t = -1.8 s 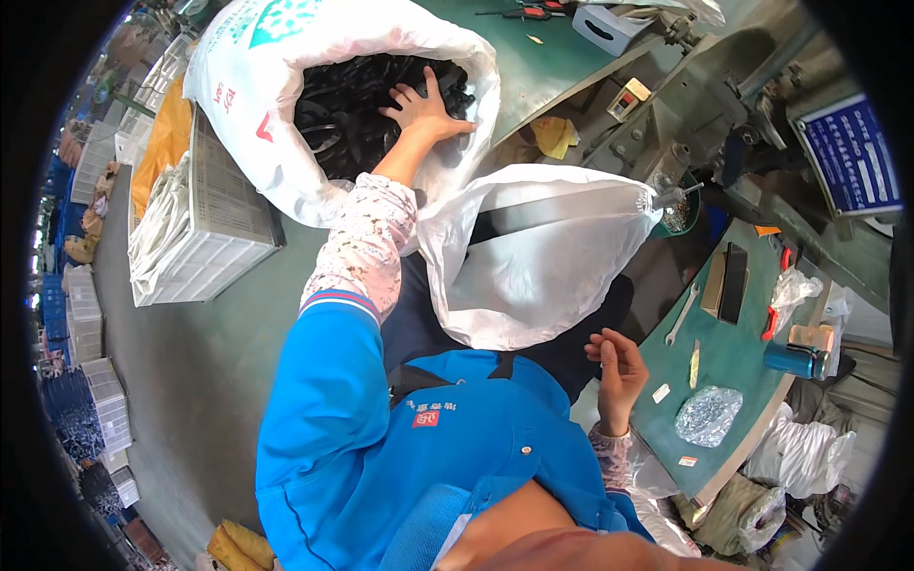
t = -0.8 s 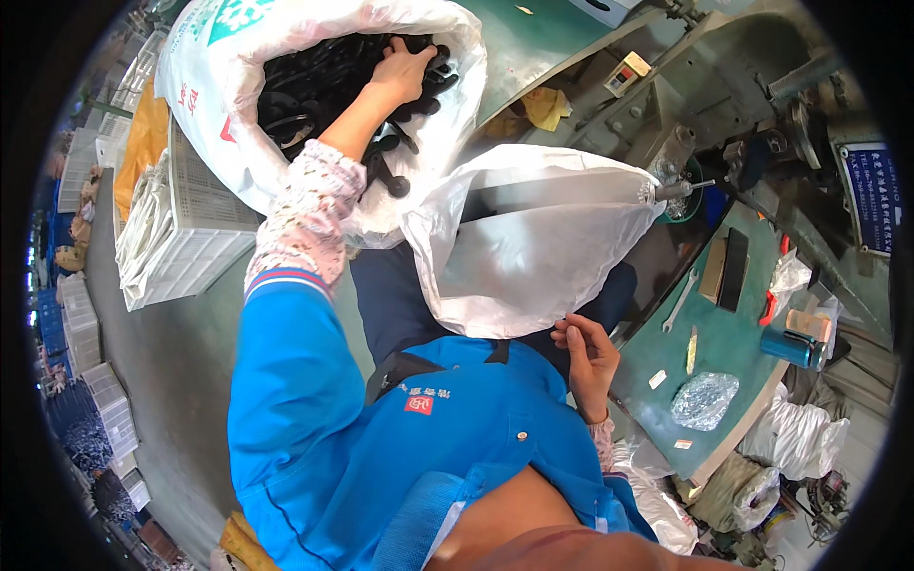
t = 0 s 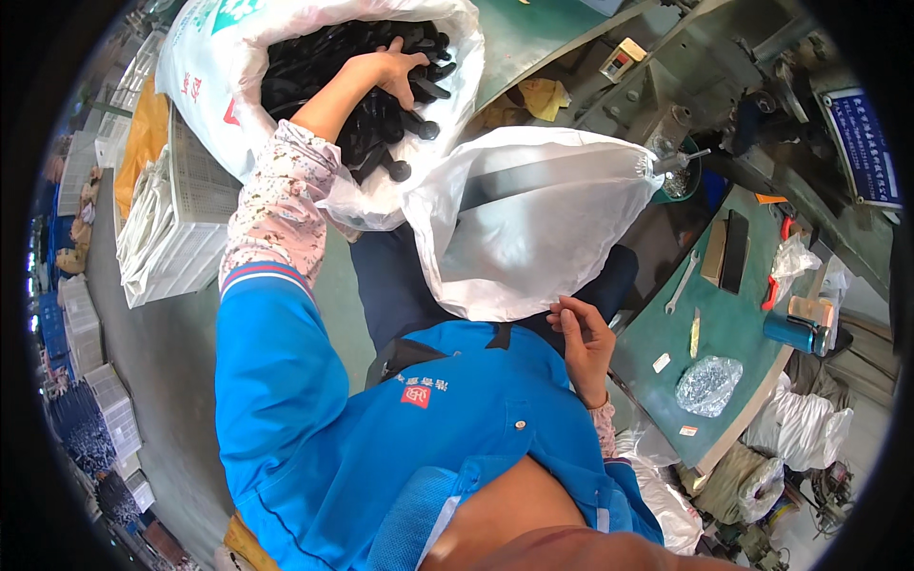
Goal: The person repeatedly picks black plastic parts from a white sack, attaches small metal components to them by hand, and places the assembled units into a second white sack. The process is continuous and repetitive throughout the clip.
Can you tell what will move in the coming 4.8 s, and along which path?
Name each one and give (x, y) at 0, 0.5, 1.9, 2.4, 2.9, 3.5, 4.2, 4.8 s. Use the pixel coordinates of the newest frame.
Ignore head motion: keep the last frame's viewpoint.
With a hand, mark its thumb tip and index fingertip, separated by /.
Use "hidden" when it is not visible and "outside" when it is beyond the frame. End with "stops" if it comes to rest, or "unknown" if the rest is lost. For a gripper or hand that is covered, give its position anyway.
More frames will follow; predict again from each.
bunch of black plastic arms: hidden hidden hidden (421, 82) (370, 54) (365, 81) (514, 197) (549, 217)
left hand: (399, 106)/(427, 61) (404, 123)/(431, 62) (419, 113)/(441, 72) (422, 97)/(432, 68) (386, 39)/(379, 23) (365, 60)/(354, 43) (511, 207)/(529, 161) (554, 237)/(572, 202)

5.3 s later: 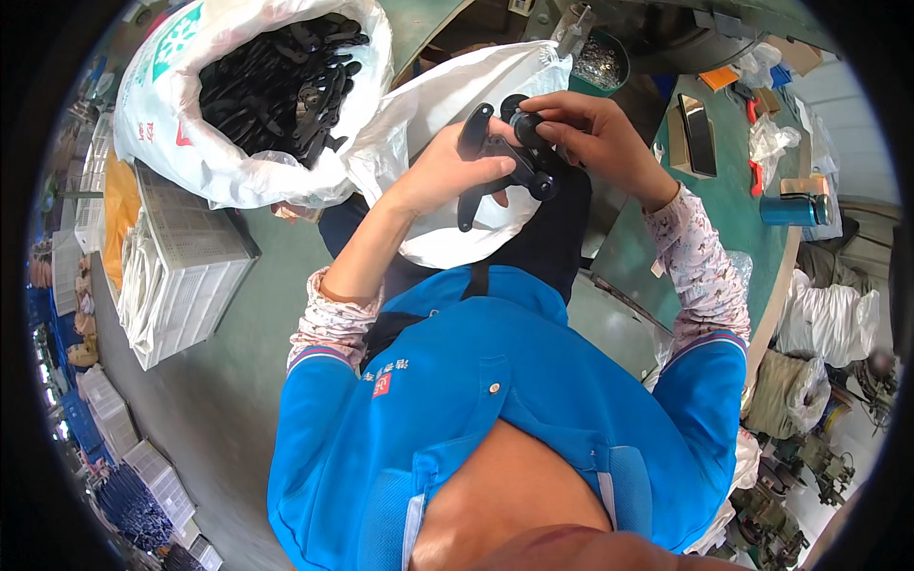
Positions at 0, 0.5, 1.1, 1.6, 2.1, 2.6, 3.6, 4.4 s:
bunch of black plastic arms: (500, 157) (491, 139) (471, 120) (451, 120) (505, 159) (495, 137) (465, 135) (499, 142)
black plastic hinged arm pair: (531, 128) (603, 36) (589, 45) (537, 126) hidden hidden hidden hidden
black plastic hinged arm pair: hidden hidden hidden hidden (530, 104) (579, 24) hidden hidden
black plastic hinged arm pair: hidden hidden hidden hidden hidden hidden (512, 114) (571, 69)
left hand: (512, 164)/(517, 145) (494, 132)/(506, 112) (474, 115)/(480, 92) (455, 117)/(459, 90) (533, 169)/(541, 145) (494, 108)/(511, 109) (480, 139)/(479, 107) (516, 140)/(518, 108)
right hand: (547, 124)/(527, 108) (614, 2)/(605, 7) (607, 49)/(597, 44) (545, 98)/(551, 83) (550, 92)/(526, 73) outside/(588, 4) (530, 110)/(526, 92) (590, 79)/(576, 66)

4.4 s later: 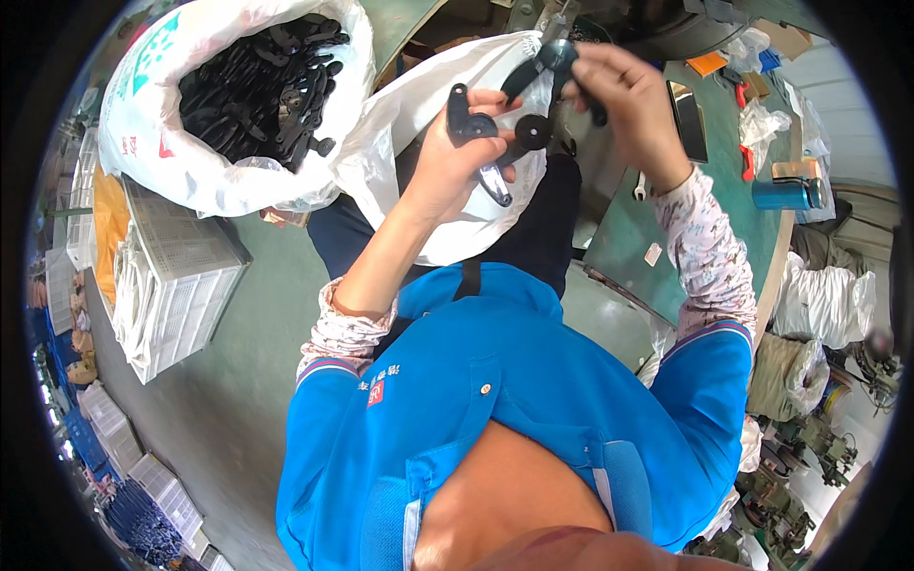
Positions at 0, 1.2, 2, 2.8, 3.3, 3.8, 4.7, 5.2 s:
bunch of black plastic arms: (486, 137) (441, 116) (468, 124) (487, 154) hidden hidden hidden hidden
black plastic hinged arm pair: (557, 60) (571, 12) hidden hidden hidden hidden hidden hidden
black plastic arm with round end: hidden hidden hidden hidden (487, 178) (476, 238) stops
left hand: (502, 135)/(504, 102) (445, 108)/(443, 89) (505, 114)/(509, 94) (489, 130)/(516, 135) (449, 155)/(451, 127) (328, 109)/(322, 61) (308, 167)/(324, 104) (314, 131)/(317, 100)
right hand: (576, 70)/(561, 56) (594, 32)/(582, 22) (585, 21)/(568, 6) (591, 27)/(577, 24) (513, 171)/(493, 148) (500, 239)/(481, 231) (500, 248)/(483, 232) (497, 252)/(480, 234)

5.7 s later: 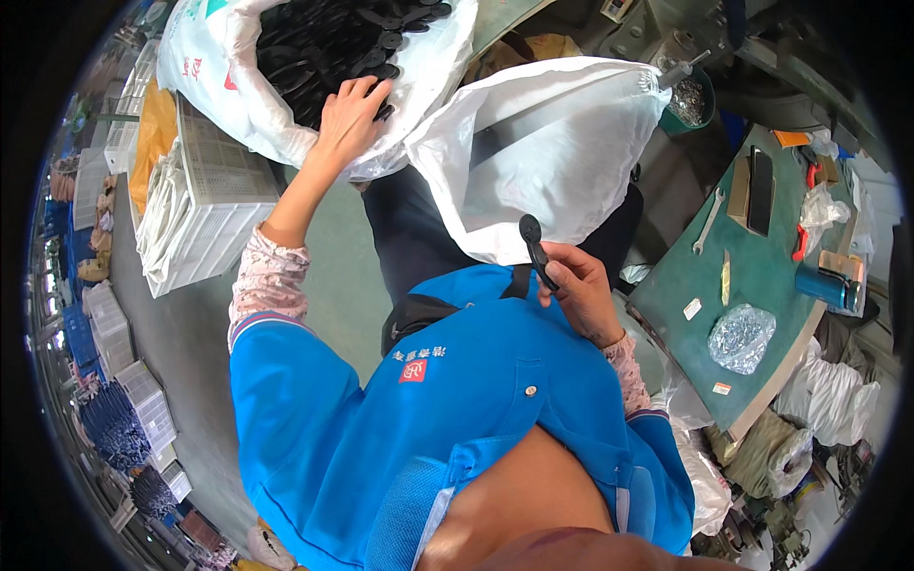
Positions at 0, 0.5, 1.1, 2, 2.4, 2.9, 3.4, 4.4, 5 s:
bunch of black plastic arms: hidden (387, 64) (358, 36) (555, 148) (576, 147) (567, 145) (560, 144) (573, 158) (566, 153)
black plastic arm with round end: (536, 248) (533, 247) (553, 247) (621, 107) (698, 100) (676, 58) (696, 66) hidden hidden
black plastic hinged arm pair: hidden hidden hidden hidden hidden hidden hidden (688, 88) (680, 65)
left hand: (372, 119)/(386, 85) (388, 83)/(388, 39) (369, 42)/(359, 31) (576, 148)/(587, 131) (589, 154)/(605, 120) (580, 136)/(594, 106) (569, 145)/(581, 118) (586, 142)/(596, 121) (568, 137)/(577, 118)
right hand: (552, 269)/(539, 247) (549, 267)/(535, 247) (553, 265)/(548, 234) (636, 124)/(629, 92) (710, 105)/(705, 80) (704, 54)/(689, 42) (715, 78)/(698, 73) (707, 99)/(698, 75) (706, 81)/(689, 78)

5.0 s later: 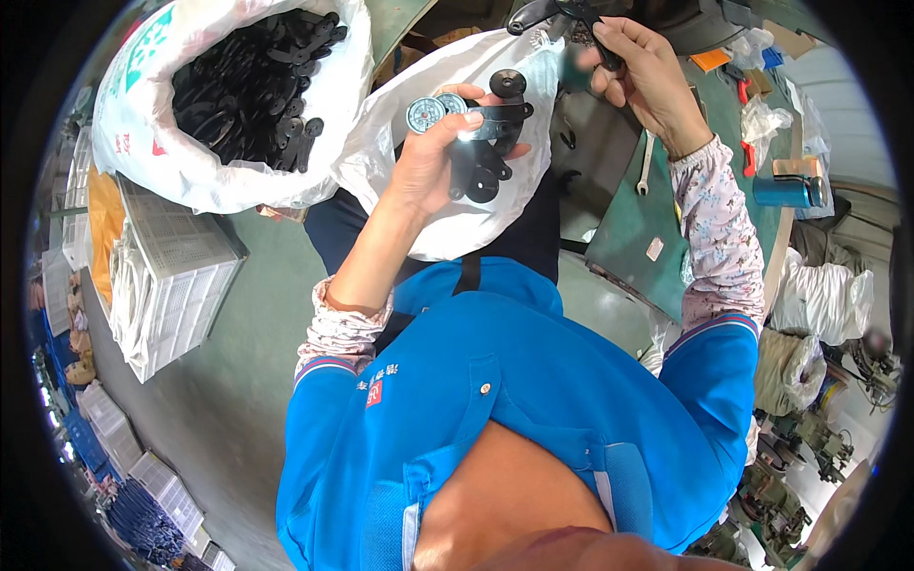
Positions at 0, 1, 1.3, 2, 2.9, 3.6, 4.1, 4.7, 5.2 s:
bunch of black plastic arms: (478, 131) (490, 159) (489, 155) (496, 147) (496, 163) (486, 156) (495, 158) (474, 113) (449, 94)
black plastic hinged arm pair: hidden (510, 115) (566, 65) (574, 25) hidden hidden hidden hidden hidden
black plastic hinged arm pair: hidden hidden hidden hidden (517, 108) (551, 129) (578, 22) (563, 13) (579, 11)
left hand: (474, 115)/(482, 96) (535, 156)/(525, 154) (528, 127)/(511, 138) (496, 152)/(517, 120) (518, 148)/(522, 114) (526, 137)/(512, 117) (502, 133)/(513, 106) (456, 91)/(476, 89) (429, 91)/(433, 72)
right hand: (600, 24)/(584, 27) (529, 116)/(504, 90) (586, 58)/(575, 47) (595, 2)/(580, 11) (527, 110)/(520, 112) (577, 117)/(530, 98) (615, 4)/(594, 3) outside outside

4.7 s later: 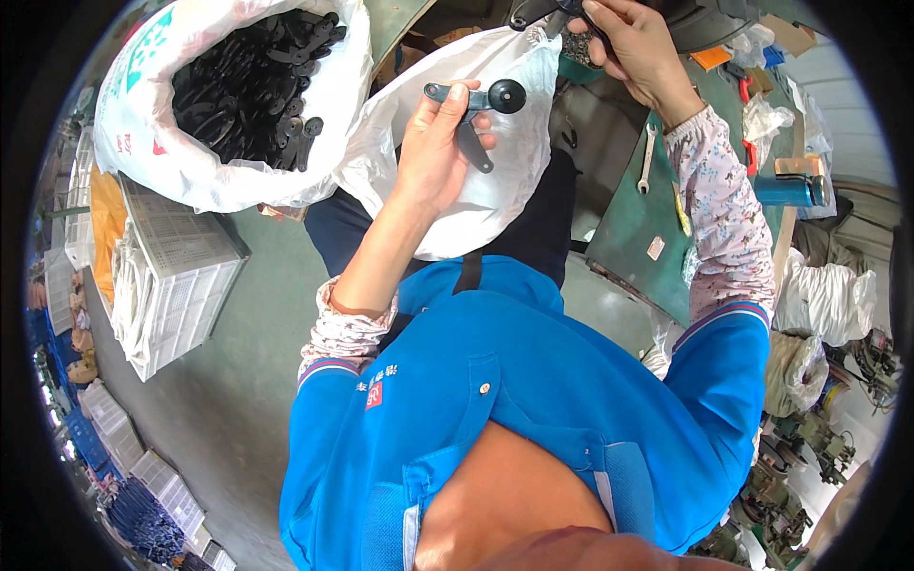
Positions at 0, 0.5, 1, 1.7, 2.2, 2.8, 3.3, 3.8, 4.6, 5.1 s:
white printed sack of black plastic parts: (231, 96) (231, 96) (231, 96) (231, 96) (231, 96) (231, 96) (231, 96) (231, 96) (231, 96) (236, 122)
bunch of black plastic arms: (471, 111) (446, 93) (484, 118) hidden hidden hidden hidden hidden hidden hidden
clear plastic bag of small metal parts: (691, 260) (691, 260) (691, 260) (691, 260) (691, 260) (691, 260) (717, 263) (735, 275) (723, 266) (729, 266)
left hand: (453, 89)/(473, 87) (426, 89)/(430, 71) (487, 111)/(487, 78) (517, 124)/(522, 102) (468, 118)/(472, 100) (328, 109)/(327, 93) (248, 134)/(246, 122) (234, 140)/(232, 128) (241, 141)/(229, 138) (176, 201)/(157, 195)
right hand: outside outside (570, 25)/(558, 10) outside (604, 21)/(589, 19) (617, 91)/(591, 98) (697, 265)/(704, 259) (746, 259)/(745, 266) (717, 243)/(729, 247) (728, 271)/(738, 260)

